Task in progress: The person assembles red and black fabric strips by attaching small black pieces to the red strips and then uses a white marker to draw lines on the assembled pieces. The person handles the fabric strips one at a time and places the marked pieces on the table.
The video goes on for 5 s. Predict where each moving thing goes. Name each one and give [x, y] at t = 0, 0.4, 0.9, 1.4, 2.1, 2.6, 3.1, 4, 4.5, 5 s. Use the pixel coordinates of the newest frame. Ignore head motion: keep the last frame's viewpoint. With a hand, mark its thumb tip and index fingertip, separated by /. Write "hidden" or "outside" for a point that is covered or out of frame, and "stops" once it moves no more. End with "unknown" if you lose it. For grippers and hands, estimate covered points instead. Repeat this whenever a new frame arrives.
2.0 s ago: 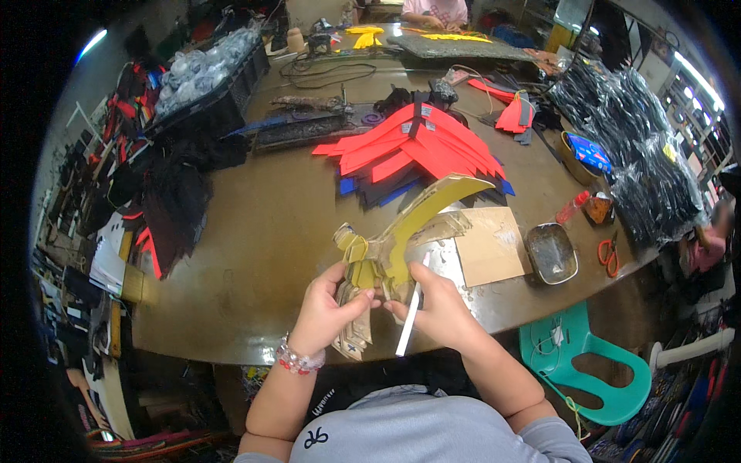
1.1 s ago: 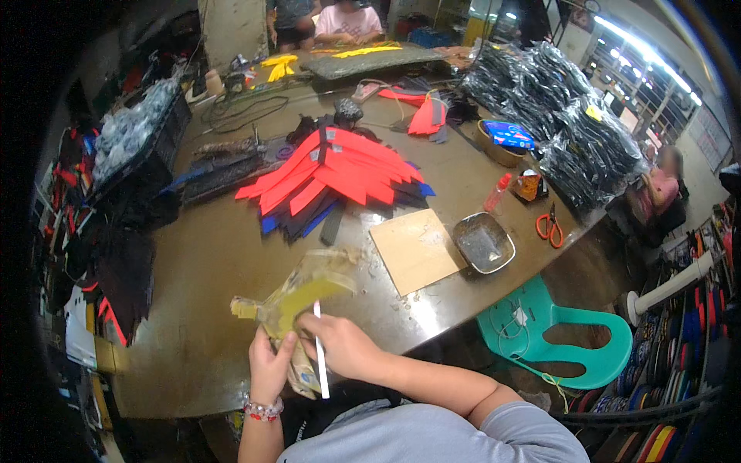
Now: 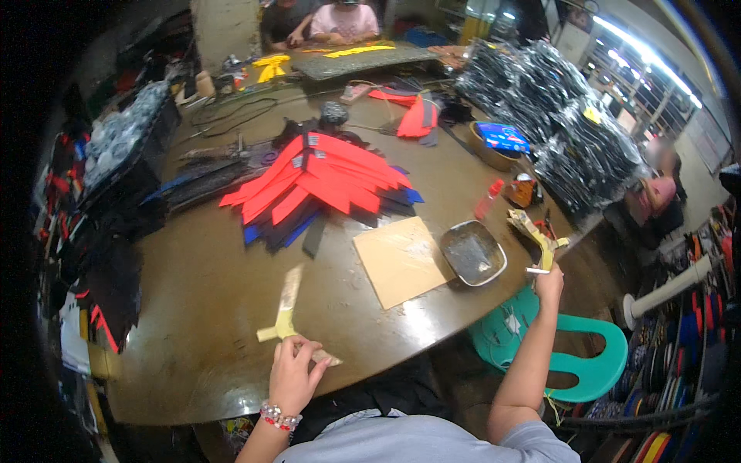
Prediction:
white marking pencil: [538, 270] [428, 183] [309, 115] [357, 319] [341, 331] [381, 303] [260, 294] [253, 304] [277, 302] [316, 316]
yellow Y-shaped template: [284, 328] [267, 316] [212, 306] [170, 294] [317, 319] [305, 327] [284, 335] stops
bundle of yellow cardboard templates: [544, 245] [523, 236] stops
red and black Y-shaped strap: [306, 148] [306, 148] [276, 107] [302, 333] [318, 325] [294, 327] stops
left hand: [326, 363]/[317, 349] [257, 348]/[244, 335] [212, 344]/[222, 330] [171, 331]/[179, 317] [320, 333]/[312, 317] [301, 317]/[300, 309] [286, 334]/[290, 321] [277, 333]/[285, 324] [291, 335]/[299, 324] [298, 342]/[307, 332]
right hand: [533, 265]/[549, 258] [413, 167]/[411, 152] [302, 118]/[302, 106] [331, 307]/[327, 287] [334, 329]/[332, 311] [338, 293]/[342, 288] [317, 306]/[320, 299] [303, 353]/[293, 347] [310, 350]/[303, 351] [312, 301]/[311, 302]

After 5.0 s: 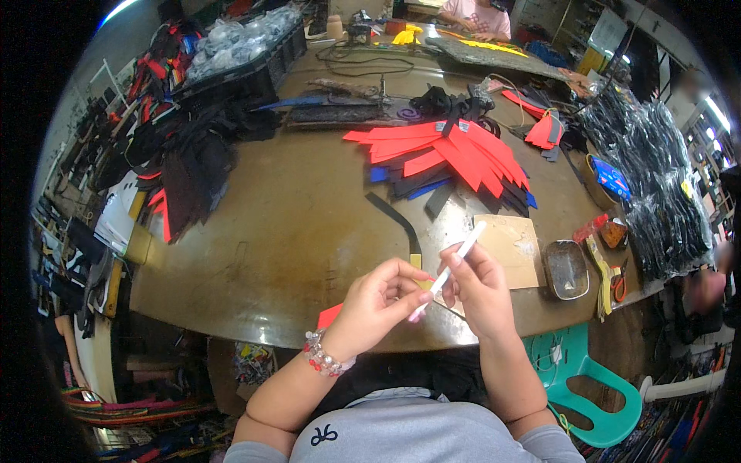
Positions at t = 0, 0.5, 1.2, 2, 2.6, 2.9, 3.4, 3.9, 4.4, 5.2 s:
white marking pencil: [448, 271] [459, 272] [441, 288] [416, 311] [424, 320] [425, 317] [418, 315] [427, 312] [523, 233] [439, 299]
pink pencil wrapper strip: hidden hidden hidden [389, 295] [376, 301] [368, 304] [345, 309] [313, 318] [204, 359] hidden
left hand: [422, 290]/[430, 284] [414, 314]/[413, 304] [400, 300]/[412, 289] [381, 298]/[381, 297] [355, 307]/[351, 311] [336, 317]/[333, 321] [297, 331]/[293, 335] [273, 335]/[271, 341] [190, 362]/[193, 374] [410, 299]/[405, 277]
right hand: [453, 255]/[445, 257] [451, 263]/[451, 264] [459, 273]/[447, 272] [405, 302]/[400, 298] [406, 286]/[400, 284] [406, 280]/[406, 279] [403, 276]/[403, 274] [422, 267]/[412, 272] [511, 234]/[513, 221] [429, 290]/[430, 273]

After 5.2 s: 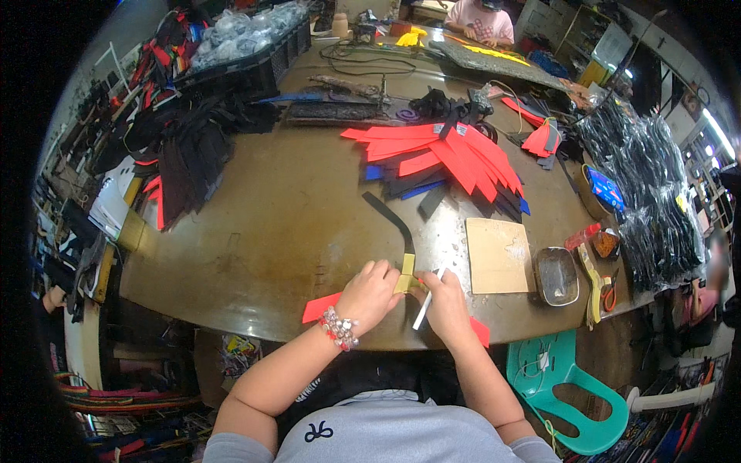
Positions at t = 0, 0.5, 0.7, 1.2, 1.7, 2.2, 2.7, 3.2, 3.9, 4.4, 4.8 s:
white marking pencil: [428, 300] [426, 294] [423, 302] [462, 255] [455, 262] [482, 269] [494, 325] [425, 299] [373, 319] [468, 143] [477, 118]
yellow Y-shaped template: [405, 281] [409, 279] [410, 279] [409, 280] [410, 280] [407, 277] [407, 277] [405, 275] [407, 280] [416, 277] [222, 200]
red and black Y-shaped strap: [406, 279] [406, 279] [406, 279] [406, 279] [406, 279] [406, 279] [406, 279] [406, 279] [406, 279] [414, 275] [233, 214]
red and black Y-shaped strap: hidden hidden hidden hidden hidden hidden hidden hidden hidden [447, 127] [442, 105]
left hand: [399, 298]/[395, 276] [400, 291]/[397, 276] [400, 289]/[397, 276] [407, 263]/[399, 249] [409, 265]/[409, 248] [422, 306]/[410, 298] [440, 306]/[418, 296] [362, 313]/[367, 301] [400, 349]/[393, 314] [387, 293]/[378, 283] [208, 227]/[205, 223]
right hand: [419, 290]/[420, 273] [415, 291]/[420, 276] [412, 293]/[420, 278] [432, 257]/[437, 259] [428, 254]/[435, 256] [449, 264]/[451, 272] [467, 317]/[467, 320] [409, 286]/[412, 276] [348, 296]/[363, 302] [461, 135]/[463, 121] [456, 120]/[459, 110]

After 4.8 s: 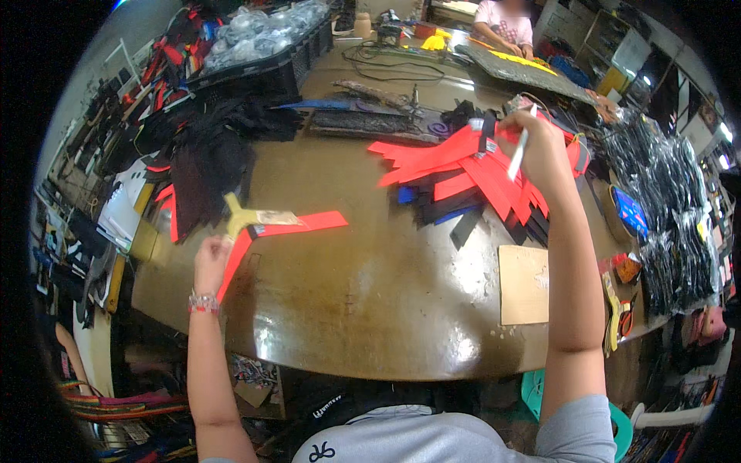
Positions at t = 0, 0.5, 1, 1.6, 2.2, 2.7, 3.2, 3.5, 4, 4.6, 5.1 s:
white marking pencil: [521, 146] [481, 334] [449, 321] [459, 309] [464, 280] [509, 328] [475, 314] [449, 318] [395, 324] [497, 154] [504, 251]
yellow Y-shaped template: [241, 218] [463, 287] [425, 301] [425, 302] [426, 303] [423, 299] [422, 298] [425, 302] [428, 300] [409, 255] [175, 246]
red and black Y-shaped strap: [486, 130] [427, 312] [426, 305] [426, 301] [426, 301] [426, 301] [426, 301] [426, 301] [426, 301] [412, 261] [233, 231]
red and black Y-shaped strap: hidden hidden hidden hidden hidden hidden hidden hidden hidden [481, 145] [482, 205]
left hand: [226, 244]/[222, 239] [439, 340]/[447, 306] [415, 315]/[412, 296] [423, 285]/[420, 275] [421, 285]/[416, 267] [445, 330]/[427, 317] [431, 323]/[428, 310] [383, 337]/[388, 324] [418, 370]/[405, 337] [370, 284]/[357, 274] [199, 260]/[195, 253]
right hand: [499, 147]/[503, 136] [452, 312]/[456, 307] [431, 314]/[437, 296] [439, 298]/[444, 292] [438, 272]/[441, 272] [480, 317]/[478, 316] [454, 306]/[451, 301] [433, 303]/[433, 293] [369, 319]/[386, 326] [489, 147]/[488, 131] [490, 226]/[494, 218]

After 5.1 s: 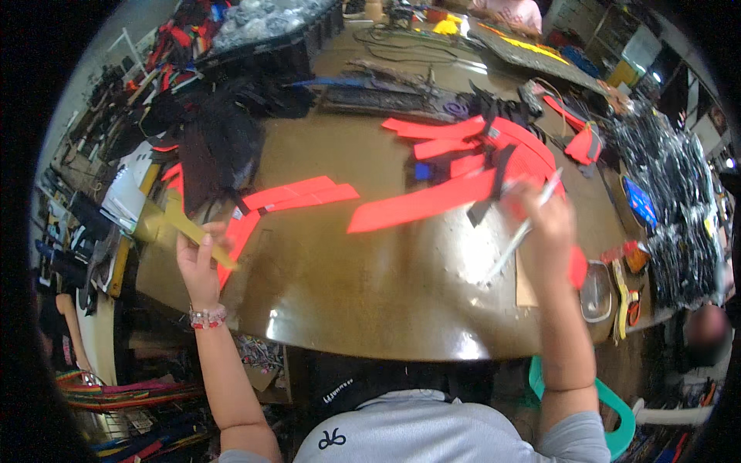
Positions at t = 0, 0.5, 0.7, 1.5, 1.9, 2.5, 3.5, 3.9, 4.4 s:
white marking pencil: [523, 228] [524, 136] [527, 215] [457, 296] [453, 300] [478, 267] [521, 341] [452, 305] [457, 292]
yellow Y-shaped template: [183, 222] [238, 205] [243, 216] [438, 283] [438, 280] [438, 285] [433, 280] [437, 282] [441, 283]
red and black Y-shaped strap: [504, 181] [508, 126] [499, 184] [436, 284] [252, 200] stops
left hand: [208, 237]/[204, 230] [266, 263]/[251, 267] [273, 280]/[265, 273] [430, 295]/[430, 275] [428, 275]/[426, 259] [440, 268]/[442, 250] [474, 320]/[447, 301] [402, 306]/[405, 299] [420, 340]/[412, 308]
right hand: [509, 203]/[514, 195] [513, 125]/[519, 118] [497, 213]/[507, 203] [446, 295]/[453, 282] [439, 300]/[443, 279] [457, 260]/[466, 261] [493, 329]/[494, 328] [439, 288]/[443, 279] [430, 276]/[440, 282]

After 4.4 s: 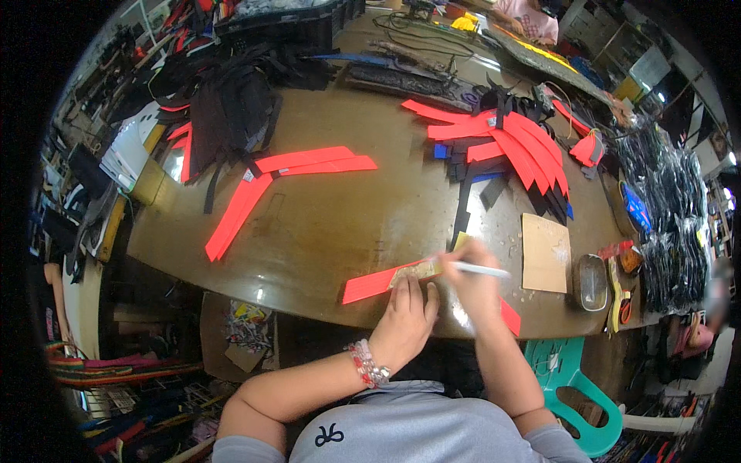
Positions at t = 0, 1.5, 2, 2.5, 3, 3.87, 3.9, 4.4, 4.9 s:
white marking pencil: [472, 267] [480, 176] [513, 300] [470, 297] [474, 283] [499, 250] [500, 250] [527, 281] [530, 301]
yellow Y-shaped template: [454, 259] [248, 164] [493, 238] [449, 273] [456, 258] [456, 265] [456, 265] [454, 260] [454, 258]
red and black Y-shaped strap: hidden [460, 165] [456, 273] [456, 273] [461, 260] stops
left hand: [430, 316]/[424, 283] [242, 202]/[244, 190] [447, 276]/[466, 222] [434, 285]/[434, 262] [446, 273]/[449, 253] [455, 250]/[460, 230] [455, 248]/[458, 229] [462, 294]/[458, 278] [465, 292]/[458, 277]
right hand: [447, 250]/[455, 257] [465, 180]/[473, 163] [477, 269]/[485, 252] [452, 289]/[462, 271] [460, 273]/[469, 260] [474, 235]/[482, 239] [475, 235]/[481, 238] [500, 268]/[499, 270] [502, 285]/[496, 287]

